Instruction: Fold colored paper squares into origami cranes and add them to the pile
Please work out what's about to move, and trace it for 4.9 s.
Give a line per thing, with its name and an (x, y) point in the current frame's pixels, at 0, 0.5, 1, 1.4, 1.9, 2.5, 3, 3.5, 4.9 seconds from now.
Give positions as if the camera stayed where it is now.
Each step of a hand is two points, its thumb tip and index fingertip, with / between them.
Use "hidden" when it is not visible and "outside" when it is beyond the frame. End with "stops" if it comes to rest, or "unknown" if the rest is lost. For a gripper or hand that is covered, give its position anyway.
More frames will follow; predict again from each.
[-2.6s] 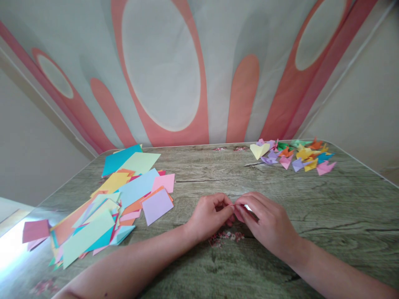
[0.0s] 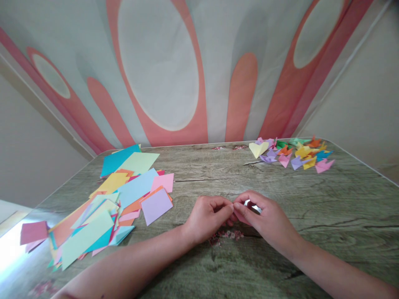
pink partly folded origami crane: (237, 213) (236, 212) (233, 220) (231, 214) (228, 219) (228, 220) (229, 216) (228, 198) (228, 195)
left hand: (234, 208)/(238, 219) (233, 209)/(237, 221) (234, 205)/(231, 216) (238, 208)/(232, 210) (233, 212)/(231, 217) (233, 213)/(230, 219) (234, 205)/(235, 204) (237, 209)/(233, 202) (234, 197)/(235, 201)
right hand: (237, 205)/(237, 211) (238, 207)/(238, 214) (233, 209)/(235, 213) (236, 204)/(235, 205) (236, 214)/(234, 216) (237, 219)/(236, 224) (236, 215)/(237, 220) (238, 201)/(239, 206) (236, 201)/(237, 209)

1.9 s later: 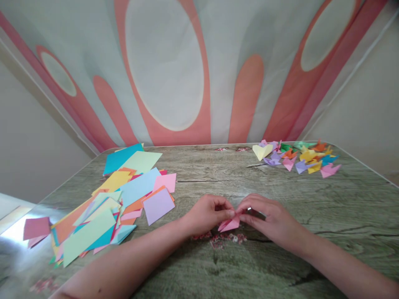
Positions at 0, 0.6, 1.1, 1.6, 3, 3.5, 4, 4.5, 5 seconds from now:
pink partly folded origami crane: (231, 222) (231, 223) (232, 219) (232, 200) (231, 196) (228, 197) (232, 198) (232, 200) (234, 201)
left hand: (236, 215)/(234, 220) (236, 216)/(233, 221) (238, 207)/(238, 206) (241, 211)/(236, 204) (238, 200)/(238, 203) (238, 199)/(238, 208) (238, 201)/(239, 207) (239, 198)/(239, 208) (238, 201)/(239, 204)
right hand: (240, 217)/(238, 218) (241, 221)/(239, 227) (239, 217)/(241, 223) (242, 203)/(242, 208) (240, 203)/(240, 211) (238, 204)/(239, 211) (239, 206)/(240, 212) (241, 203)/(240, 214) (239, 207)/(241, 214)

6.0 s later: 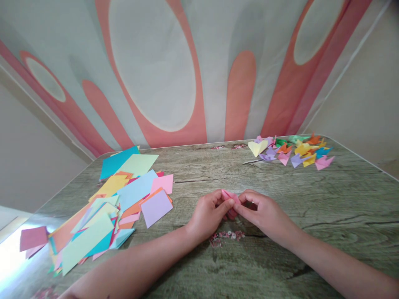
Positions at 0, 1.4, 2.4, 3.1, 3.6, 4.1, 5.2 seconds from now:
left hand: (235, 200)/(236, 205) (237, 212)/(234, 200) (233, 207)/(228, 210) (233, 203)/(225, 197) (240, 212)/(231, 191) (237, 211)/(237, 204) (237, 205)/(232, 204)
right hand: (235, 204)/(237, 214) (234, 210)/(243, 219) (238, 202)/(235, 204) (236, 202)/(235, 205) (241, 204)/(242, 206) (239, 201)/(240, 204) (236, 205)/(238, 211)

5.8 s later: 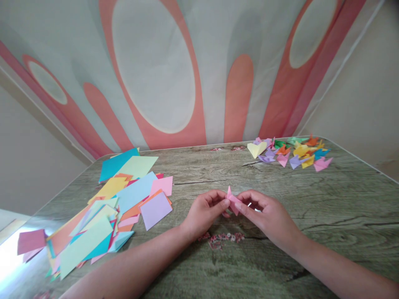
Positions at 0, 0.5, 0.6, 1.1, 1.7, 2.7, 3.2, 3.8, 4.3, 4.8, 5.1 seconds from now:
left hand: (234, 202)/(234, 204) (231, 199)/(233, 206) (230, 198)/(232, 205) (226, 197)/(229, 205) (226, 195)/(228, 204) (227, 199)/(229, 190) (229, 203)/(230, 197) (236, 209)/(232, 203) (236, 212)/(232, 201) (233, 207)/(228, 204) (233, 205)/(226, 201)
right hand: (238, 204)/(236, 209) (240, 202)/(237, 200) (240, 203)/(236, 199) (239, 206)/(233, 204) (239, 211)/(232, 201) (241, 205)/(233, 198) (239, 203)/(233, 197) (236, 204)/(233, 202) (237, 201)/(234, 204) stops

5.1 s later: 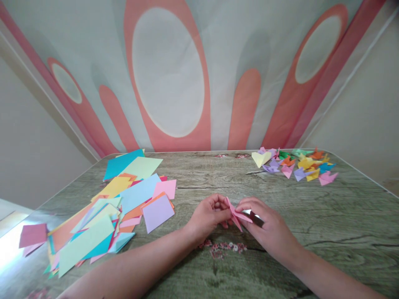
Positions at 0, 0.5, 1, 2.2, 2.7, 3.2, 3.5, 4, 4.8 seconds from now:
right hand: (240, 216)/(237, 215) (242, 215)/(237, 217) (241, 214)/(238, 213) (241, 213)/(238, 208) (243, 212)/(238, 206) (241, 212)/(237, 208) (240, 213)/(236, 211) (242, 213)/(238, 213) (243, 209)/(243, 218)

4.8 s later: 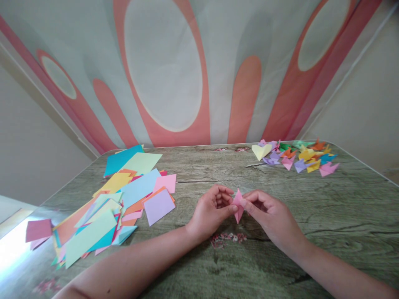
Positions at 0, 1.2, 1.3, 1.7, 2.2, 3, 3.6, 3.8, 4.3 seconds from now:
left hand: (241, 209)/(233, 197) (243, 211)/(238, 216) (242, 210)/(238, 215) (240, 213)/(238, 205) (234, 199)/(230, 201) (231, 198)/(234, 197) (235, 200)/(236, 197) (234, 198)/(234, 200) (234, 200)/(234, 203)
right hand: (242, 200)/(242, 210) (242, 203)/(242, 211) (242, 202)/(242, 210) (242, 199)/(245, 208) (245, 199)/(240, 199) (241, 207)/(234, 201) (243, 204)/(236, 198) (243, 205)/(236, 199) (241, 205)/(237, 204)

